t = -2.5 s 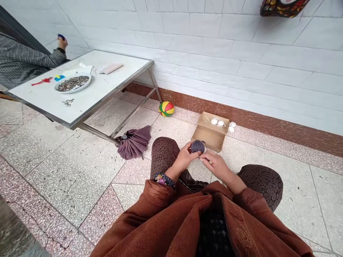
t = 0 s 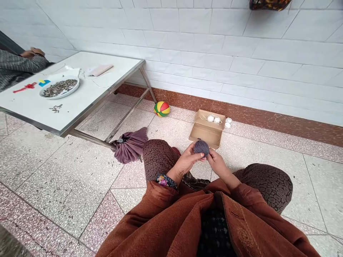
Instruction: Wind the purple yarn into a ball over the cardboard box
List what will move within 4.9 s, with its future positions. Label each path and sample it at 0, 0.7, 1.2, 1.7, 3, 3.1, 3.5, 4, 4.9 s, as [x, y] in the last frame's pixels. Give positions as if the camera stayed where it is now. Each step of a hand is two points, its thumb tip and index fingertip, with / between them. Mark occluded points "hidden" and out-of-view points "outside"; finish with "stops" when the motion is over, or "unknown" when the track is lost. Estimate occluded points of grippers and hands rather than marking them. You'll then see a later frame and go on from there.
purple yarn ball: [201, 148] [206, 156] [198, 148] [204, 154] [205, 158] [205, 156] [193, 148] [198, 149] [200, 154]
left hand: [205, 155]/[203, 143] [206, 165]/[206, 142] [200, 153]/[199, 139] [203, 160]/[204, 143] [206, 167]/[206, 148] [206, 165]/[205, 146] [198, 153]/[194, 145] [202, 157]/[199, 144] [201, 160]/[204, 141]
right hand: [205, 153]/[205, 156] [207, 145]/[206, 148] [205, 157]/[204, 160] [206, 147]/[205, 150] [205, 145]/[205, 149] [205, 144]/[205, 148] [200, 158]/[199, 161] [202, 153]/[202, 157] [205, 150]/[204, 153]

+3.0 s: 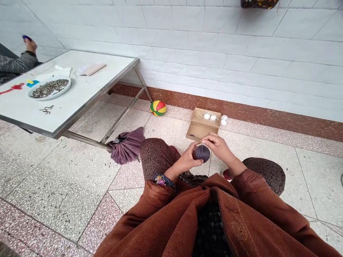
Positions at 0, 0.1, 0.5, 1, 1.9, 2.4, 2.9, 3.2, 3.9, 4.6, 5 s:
purple yarn ball: [202, 153] [202, 151] [190, 145] [194, 145] [197, 150] [192, 143] [200, 150] [190, 144] [188, 143] [192, 147] [197, 154]
left hand: [203, 162]/[202, 144] [203, 160]/[202, 141] [195, 149]/[191, 141] [199, 152]/[196, 140] [198, 155]/[201, 137] [194, 147]/[192, 138] [201, 156]/[197, 141] [194, 148]/[191, 140] [191, 147]/[189, 141] [194, 152]/[196, 143] [199, 160]/[200, 144]
right hand: [202, 141]/[201, 144] [202, 140]/[202, 144] [197, 154]/[196, 157] [199, 149]/[199, 153] [202, 146]/[201, 149] [198, 157]/[198, 160] [200, 141]/[200, 145] [198, 159]/[199, 164] [194, 159]/[195, 163] [197, 153]/[198, 157] [197, 144]/[198, 147]

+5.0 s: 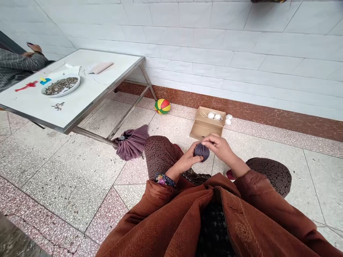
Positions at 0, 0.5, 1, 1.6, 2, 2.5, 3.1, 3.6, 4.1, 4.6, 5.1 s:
purple yarn ball: [202, 152] [199, 148] [195, 146] [192, 144] [204, 155] [194, 148] [191, 147] [197, 150] [204, 155] [197, 148] [197, 145]
left hand: [203, 158]/[204, 143] [198, 153]/[202, 140] [199, 150]/[197, 141] [196, 147]/[194, 139] [203, 160]/[204, 142] [198, 154]/[196, 142] [197, 149]/[193, 141] [200, 151]/[200, 144] [204, 155]/[206, 144] [201, 154]/[199, 142] [200, 151]/[198, 141]
right hand: [202, 143]/[202, 146] [206, 149]/[204, 150] [201, 154]/[201, 156] [197, 158]/[198, 162] [205, 140]/[204, 144] [200, 156]/[201, 159] [198, 157]/[197, 160] [201, 156]/[199, 158] [207, 144]/[207, 148] [203, 152]/[203, 154] [201, 155]/[201, 158]

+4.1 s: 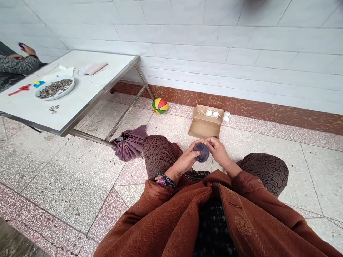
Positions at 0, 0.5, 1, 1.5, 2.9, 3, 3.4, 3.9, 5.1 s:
purple yarn ball: [201, 152] [194, 146] [194, 143] [204, 154] [198, 149] [200, 151] [193, 143] [201, 153] [203, 152]
left hand: [201, 152]/[203, 141] [199, 151]/[196, 140] [198, 149]/[195, 139] [205, 161]/[203, 146] [200, 155]/[198, 143] [202, 158]/[201, 144] [197, 148]/[193, 138] [201, 158]/[203, 139] [202, 163]/[202, 140]
right hand: [204, 142]/[204, 145] [200, 149]/[200, 151] [199, 152]/[199, 156] [203, 140]/[203, 143] [200, 140]/[200, 142] [201, 140]/[201, 143] [198, 155]/[198, 158] [201, 140]/[202, 143] [203, 141]/[203, 145]

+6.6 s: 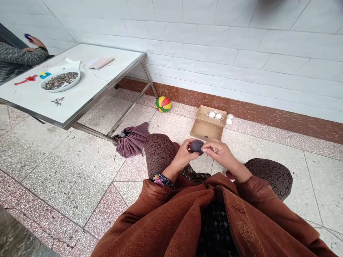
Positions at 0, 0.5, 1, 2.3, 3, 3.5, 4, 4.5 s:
purple yarn ball: [197, 147] [193, 144] [201, 150] [196, 146] [204, 154] [202, 149] [203, 152] [197, 140]
left hand: [200, 155]/[198, 142] [197, 147]/[194, 140] [201, 157]/[203, 139] [196, 148]/[197, 138] [203, 155]/[206, 146] [200, 151]/[202, 145] [205, 157]/[202, 144] [202, 146]/[197, 137]
right hand: [201, 150]/[201, 153] [199, 158]/[200, 162] [204, 145]/[204, 149] [200, 156]/[201, 160] [205, 148]/[208, 149] [203, 153]/[203, 153] [205, 139]/[205, 142] [201, 148]/[202, 151]

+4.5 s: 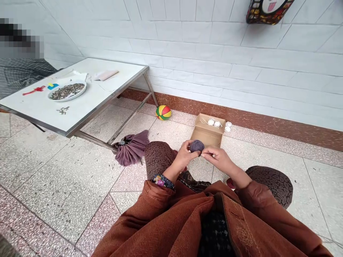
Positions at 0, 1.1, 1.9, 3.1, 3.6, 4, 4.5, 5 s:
purple yarn ball: [197, 148] [208, 140] [208, 132] [203, 133] [199, 131] [211, 143] [206, 133] [198, 129]
left hand: [202, 153]/[197, 144] [210, 144]/[208, 136] [208, 137]/[208, 123] [206, 134]/[203, 129] [200, 129]/[199, 128] [213, 149]/[214, 133] [208, 135]/[208, 131] [202, 131]/[200, 124]
right hand: [201, 155]/[202, 158] [207, 129]/[208, 131] [207, 122]/[206, 126] [226, 125]/[222, 133] [230, 133]/[226, 143] [224, 120]/[219, 127] [211, 130]/[211, 137] [214, 146]/[215, 146]

